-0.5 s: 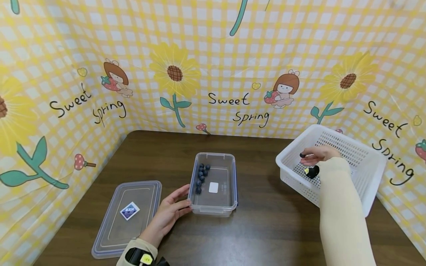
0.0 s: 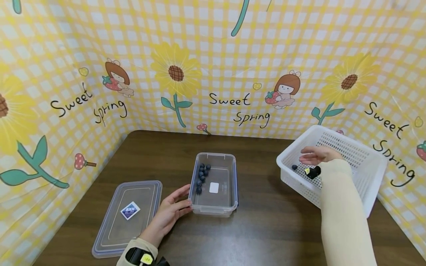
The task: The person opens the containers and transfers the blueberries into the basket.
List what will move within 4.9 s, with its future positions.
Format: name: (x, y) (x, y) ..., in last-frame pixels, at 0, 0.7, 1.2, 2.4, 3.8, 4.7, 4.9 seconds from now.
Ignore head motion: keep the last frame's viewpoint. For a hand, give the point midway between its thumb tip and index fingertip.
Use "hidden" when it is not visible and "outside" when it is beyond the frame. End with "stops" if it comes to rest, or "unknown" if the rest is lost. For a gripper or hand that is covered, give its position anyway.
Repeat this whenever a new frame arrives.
blueberry: (199, 191) (199, 191) (199, 191) (199, 191) (202, 191) (215, 168) (222, 160)
right hand: (292, 151) (263, 134) (233, 145) (193, 182) (196, 188) (207, 164) (214, 158)

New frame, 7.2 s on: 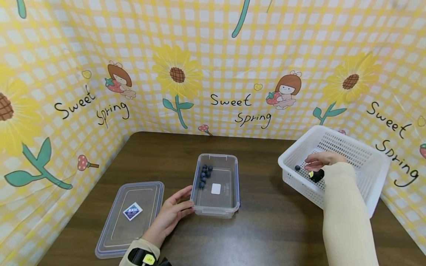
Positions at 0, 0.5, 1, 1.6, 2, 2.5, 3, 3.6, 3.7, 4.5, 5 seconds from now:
blueberry: (208, 174) (208, 174) (208, 174) (208, 174) (208, 174) (208, 174) (208, 177) (209, 178) (209, 178) (217, 161) (237, 147)
right hand: (295, 160) (285, 141) (252, 140) (216, 159) (204, 167) (201, 171) (201, 174) (203, 175) (203, 175) (211, 159) (230, 145)

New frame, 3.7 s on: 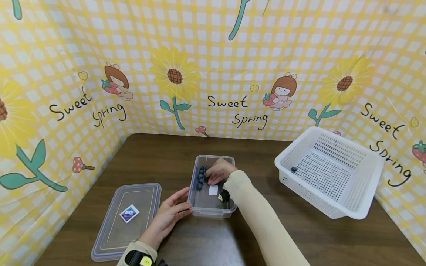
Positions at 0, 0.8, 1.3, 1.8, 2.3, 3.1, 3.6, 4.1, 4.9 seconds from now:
blueberry: (206, 179) (214, 162) (234, 148) (263, 141) (286, 144) hidden hidden (337, 178) (337, 178)
right hand: (200, 176) (208, 160) (227, 146) (256, 140) (279, 141) unknown

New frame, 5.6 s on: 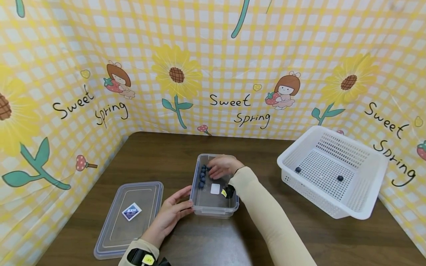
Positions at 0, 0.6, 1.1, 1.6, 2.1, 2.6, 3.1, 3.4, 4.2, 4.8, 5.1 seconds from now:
blueberry: (208, 168) (208, 173) (208, 176) (210, 172) (211, 162) (225, 151) (257, 139) (275, 137) (306, 154) (310, 160) (312, 164)
right hand: (201, 165) (201, 169) (201, 172) (203, 170) (204, 162) (217, 151) (249, 138) (267, 135) (298, 151) (288, 142) (269, 139)

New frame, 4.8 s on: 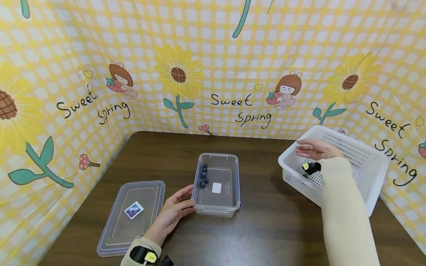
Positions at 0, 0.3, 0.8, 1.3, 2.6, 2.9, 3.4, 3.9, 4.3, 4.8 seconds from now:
blueberry: (311, 160) (313, 163) (317, 168) stops
blueberry: (206, 181) (206, 181) (206, 181) (206, 181) (208, 182) (208, 176) (214, 163) (225, 151) (243, 146) (270, 142)
right hand: (289, 142) (270, 138) (234, 149) (209, 163) (200, 179) (201, 175) (206, 160) (217, 149) (235, 143) (262, 140)

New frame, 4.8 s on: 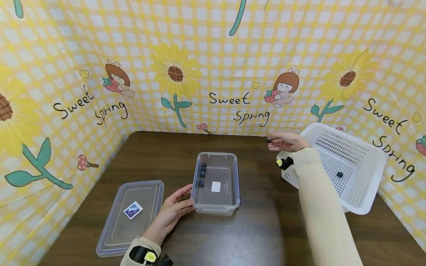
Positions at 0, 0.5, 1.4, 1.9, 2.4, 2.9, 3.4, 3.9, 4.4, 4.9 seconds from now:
blueberry: (268, 140) (293, 144) hidden hidden (303, 173) stops
blueberry: (201, 184) (201, 184) (201, 184) (201, 184) (201, 184) (201, 184) (201, 184) (203, 184) (204, 184) (209, 167)
right hand: (260, 138) (284, 142) (288, 144) (258, 137) (220, 155) (200, 172) (197, 180) (197, 181) (197, 181) (203, 168)

